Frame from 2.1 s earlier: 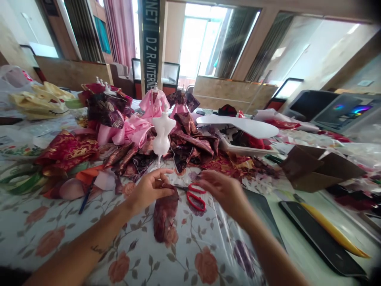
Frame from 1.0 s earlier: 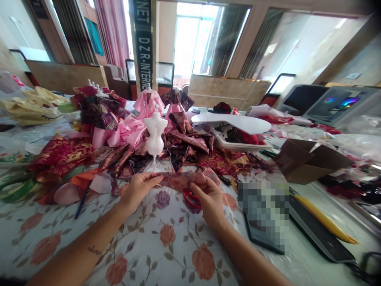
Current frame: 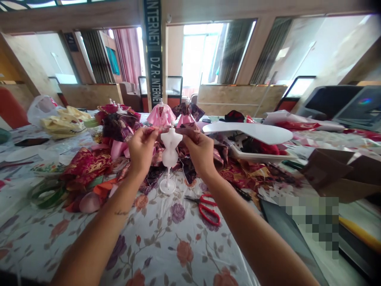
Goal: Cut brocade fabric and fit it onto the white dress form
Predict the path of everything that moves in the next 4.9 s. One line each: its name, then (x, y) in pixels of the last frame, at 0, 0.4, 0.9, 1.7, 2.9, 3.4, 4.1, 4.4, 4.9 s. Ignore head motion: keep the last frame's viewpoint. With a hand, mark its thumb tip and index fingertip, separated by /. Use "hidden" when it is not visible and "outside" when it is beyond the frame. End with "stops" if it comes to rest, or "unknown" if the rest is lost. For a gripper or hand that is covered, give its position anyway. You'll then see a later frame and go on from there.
maroon brocade fabric strip: (180, 131) (183, 144) (186, 150) (185, 150) (169, 149) (169, 152) (169, 150) (175, 160) (195, 175)
small white dress form: (170, 150) (170, 150) (173, 153) (174, 155) (168, 157) (169, 159) (169, 157) (184, 157) (177, 165)
left hand: (158, 128)/(156, 129) (157, 139)/(155, 141) (168, 148)/(165, 148) (171, 154)/(176, 148) (172, 151)/(167, 139) (173, 154)/(172, 137) (172, 152)/(167, 135) (180, 166)/(180, 149) (191, 189)/(204, 197)
right hand: (184, 134)/(180, 133) (183, 144)/(180, 145) (178, 149)/(182, 145) (180, 151)/(184, 151) (177, 157)/(172, 155) (176, 156)/(164, 152) (175, 157)/(163, 152) (193, 157)/(188, 159) (210, 159)/(200, 161)

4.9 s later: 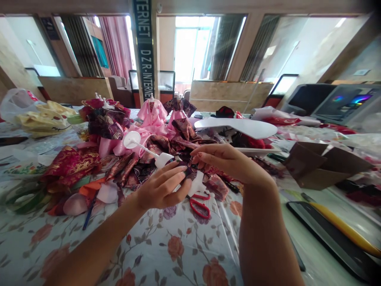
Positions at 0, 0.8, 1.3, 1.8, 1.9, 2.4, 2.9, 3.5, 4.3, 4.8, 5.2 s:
maroon brocade fabric strip: (186, 172) (157, 150) (157, 152) (146, 170) (150, 189) (172, 212) stops
small white dress form: (167, 162) (159, 165) (158, 161) (167, 140) (167, 141) (169, 143) (169, 143) (168, 140) (168, 140) (166, 143) (160, 144)
white tape roll: hidden hidden hidden hidden hidden hidden (108, 163) (89, 134) (146, 160) (150, 168) (149, 167)
left hand: (182, 186)/(193, 193) (162, 150)/(157, 146) (157, 150)/(157, 151) (139, 164)/(141, 162) (145, 180)/(148, 177) (141, 175)/(143, 173) (106, 163)/(105, 164) (82, 139)/(80, 139) (153, 167)/(159, 164) (166, 184)/(163, 177) (166, 183)/(162, 177)
right hand: (199, 155)/(190, 157) (160, 165)/(164, 153) (152, 173)/(163, 152) (161, 158)/(167, 144) (161, 161)/(164, 154) (171, 171)/(176, 155) (168, 180)/(170, 162) (160, 152)/(164, 142) (161, 155)/(163, 147) (164, 168)/(168, 175) (163, 169)/(167, 177)

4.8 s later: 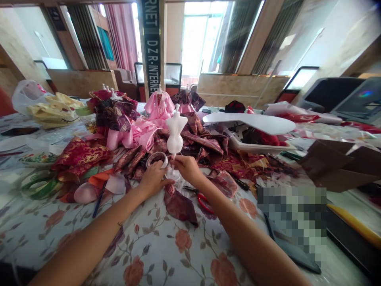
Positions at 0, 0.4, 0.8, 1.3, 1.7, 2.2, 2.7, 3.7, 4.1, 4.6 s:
small white dress form: (175, 136) (168, 138) (172, 143) (193, 129) (187, 132) (186, 132) (185, 131) stops
white tape roll: (157, 161) (156, 160) (157, 160) (157, 158) (156, 157) (151, 152) (149, 152) (174, 180) (190, 176) (188, 183)
left hand: (174, 178)/(171, 171) (174, 177)/(169, 171) (174, 177)/(169, 171) (172, 172)/(170, 162) (165, 167)/(169, 158) (160, 163)/(163, 153) (158, 164)/(162, 153) (165, 171)/(173, 161) (173, 179)/(182, 170) (180, 197)/(182, 194)
right hand: (173, 162)/(176, 169) (171, 163)/(175, 171) (172, 165)/(174, 173) (182, 159)/(180, 159) (179, 162)/(176, 162) (174, 162)/(170, 160) (178, 160)/(175, 159) (185, 197)/(176, 191) (191, 190)/(188, 190) (202, 181)/(199, 181)

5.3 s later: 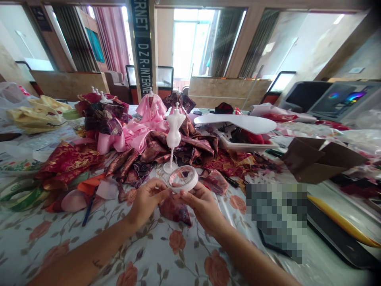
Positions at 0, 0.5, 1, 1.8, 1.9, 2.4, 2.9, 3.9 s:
white tape roll: (183, 179) (187, 178) (164, 164) (174, 170) (175, 170) (179, 174) stops
red-handled scissors: hidden hidden (199, 197) (194, 211) stops
left hand: (170, 190)/(167, 192) (170, 192)/(167, 193) (156, 173)/(155, 175) (164, 185)/(162, 189) (165, 187)/(164, 191) (169, 194)/(168, 197) (170, 197)/(168, 200) (168, 198)/(166, 199)
right hand: (181, 191)/(178, 182) (185, 184)/(182, 180) (199, 199)/(197, 190) (191, 200)/(190, 219) (191, 199)/(189, 219) (189, 202)/(187, 220) (187, 203)/(188, 221) (185, 203)/(195, 221)

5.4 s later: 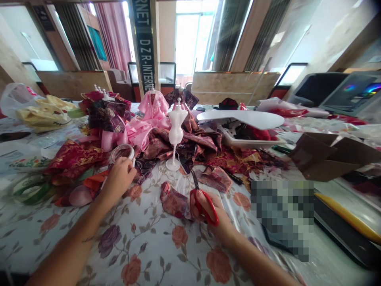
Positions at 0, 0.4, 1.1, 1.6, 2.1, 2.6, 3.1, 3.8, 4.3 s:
red-handled scissors: (202, 202) (205, 196) (211, 192) (206, 196) (206, 192) (204, 191) (197, 201) (202, 189) (199, 195)
small cut piece of tape: (133, 162) (166, 170) (189, 189) (187, 195) (176, 182) (176, 182) (172, 178) stops
left hand: (133, 168)/(131, 172) (164, 177)/(162, 179) (188, 188)/(187, 190) (186, 193)/(183, 197) (177, 181)/(174, 180) (177, 182)/(173, 181) (172, 180)/(171, 172) stops
right hand: (195, 189)/(195, 208) (190, 195)/(196, 196) (195, 191)/(203, 192) (190, 194)/(196, 194) (194, 189)/(199, 191) (198, 187)/(201, 192) (189, 199)/(195, 206) (200, 189)/(203, 192) (196, 190)/(199, 194)

